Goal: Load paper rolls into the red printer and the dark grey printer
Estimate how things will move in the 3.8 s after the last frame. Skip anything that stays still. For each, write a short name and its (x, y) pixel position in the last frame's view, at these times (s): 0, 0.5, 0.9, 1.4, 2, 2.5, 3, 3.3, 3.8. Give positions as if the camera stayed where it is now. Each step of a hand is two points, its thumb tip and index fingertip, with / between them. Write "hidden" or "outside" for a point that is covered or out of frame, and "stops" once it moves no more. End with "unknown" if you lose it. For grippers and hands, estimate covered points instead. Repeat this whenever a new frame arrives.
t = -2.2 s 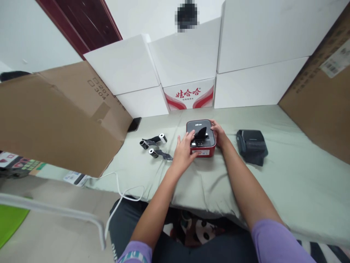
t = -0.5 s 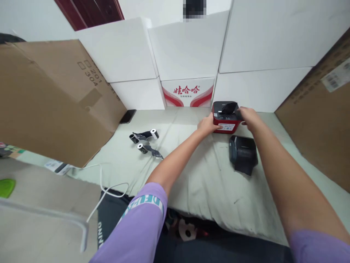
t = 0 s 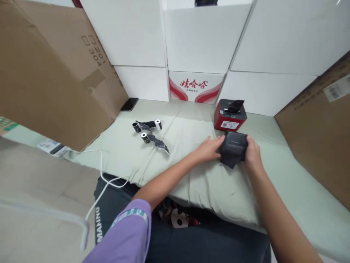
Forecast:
dark grey printer: (234, 148) (191, 139) (191, 140) (192, 141) (192, 142) (192, 144) (190, 141) (191, 142) (188, 140)
left hand: (220, 154)/(226, 135) (191, 152)/(187, 131) (191, 151)/(185, 132) (193, 151)/(187, 136) (192, 150)/(186, 136) stops

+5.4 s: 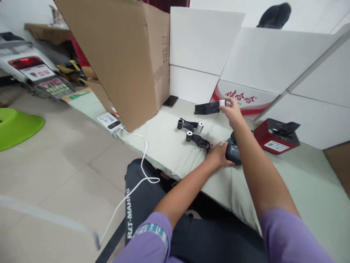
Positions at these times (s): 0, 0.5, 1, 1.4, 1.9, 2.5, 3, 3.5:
dark grey printer: (234, 151) (241, 143) (240, 146) (237, 151) (237, 150) (237, 150) (239, 151) (239, 152)
white paper roll with dark tail: (223, 104) (208, 119) stops
white paper roll with dark tail: (200, 127) (200, 127) (200, 126) (244, 123) (241, 142) (236, 144) hidden hidden
left hand: (236, 165)/(228, 144) (229, 156)/(228, 147) (229, 158)/(231, 147) (236, 165)/(229, 143) (235, 163)/(229, 143) (235, 164)/(229, 142) (232, 156)/(238, 153) (235, 160)/(237, 141)
right hand: (218, 107)/(221, 101) (205, 122)/(206, 118) (200, 128)/(201, 124) (242, 123)/(241, 118) (245, 141)/(241, 138) (241, 140)/(244, 138) (250, 143)/(254, 135) (244, 147)/(248, 136)

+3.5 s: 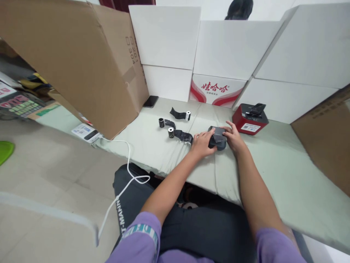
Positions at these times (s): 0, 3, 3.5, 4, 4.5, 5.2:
red printer with dark lid: (250, 119) (220, 135) (219, 137) (218, 138) stops
dark grey printer: (218, 138) (265, 148) stops
dark-wrapped paper roll: hidden hidden hidden hidden (218, 131) (182, 107)
right hand: (223, 133)/(225, 122) (229, 132)/(227, 136) (238, 126)/(234, 128) (233, 127)/(228, 128) stops

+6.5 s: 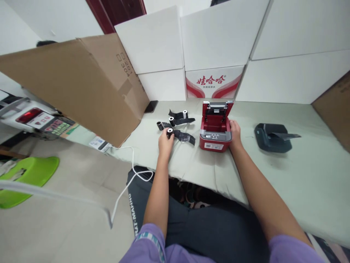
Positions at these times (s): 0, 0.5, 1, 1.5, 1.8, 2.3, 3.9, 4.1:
red printer with dark lid: (215, 134) (217, 136) (215, 135) (214, 135) (216, 136) (216, 134) (253, 109) (254, 109)
dark-wrapped paper roll: (170, 133) (214, 116) (213, 126) hidden hidden hidden hidden hidden
left hand: (172, 135)/(170, 128) (215, 121)/(219, 115) (215, 127)/(218, 125) (221, 130)/(219, 132) (213, 143)/(219, 140) (214, 144)/(217, 132) (250, 123)/(243, 107) (251, 134)/(243, 117)
right hand: (230, 118)/(226, 123) (230, 118)/(226, 124) (230, 118)/(225, 124) (232, 116)/(227, 112) (230, 115)/(226, 108) (226, 126)/(226, 118) (263, 105)/(264, 109) (288, 106)/(277, 112)

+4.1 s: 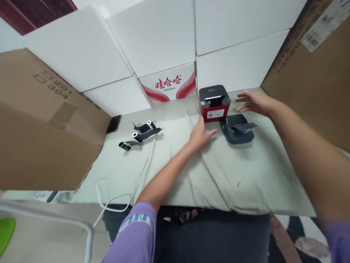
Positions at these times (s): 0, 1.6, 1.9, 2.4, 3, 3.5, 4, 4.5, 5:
dark grey printer: (237, 129) (180, 141) (180, 141) (179, 140) (181, 139) (180, 139) (180, 138) (180, 137) (181, 132)
white paper roll with dark tail: hidden hidden hidden hidden (180, 135) (180, 132) (135, 130) (131, 154) (131, 155)
left hand: (218, 129)/(206, 113) (182, 157)/(171, 136) stops
right hand: (241, 94)/(234, 101) (190, 128)/(186, 129) (190, 127)/(187, 127) (191, 130)/(187, 129) (186, 132)/(183, 131) (182, 133)/(181, 129) (136, 138)/(133, 126) (132, 158)/(132, 152) (150, 126)/(152, 123)

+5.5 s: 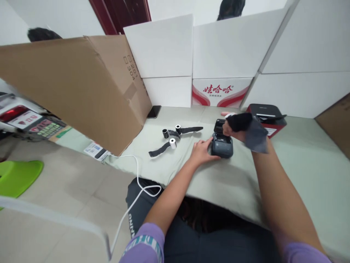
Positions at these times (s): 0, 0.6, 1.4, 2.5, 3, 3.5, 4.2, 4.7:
white paper roll with dark tail: (204, 128) (224, 137) (222, 136) (222, 139) hidden hidden hidden hidden
left hand: (221, 159)/(213, 137) (215, 157)/(212, 138) (216, 157)/(213, 138) (215, 156)/(212, 137) (214, 156)/(211, 138) (214, 156)/(216, 139) (218, 152)/(212, 133) (221, 151)/(212, 132)

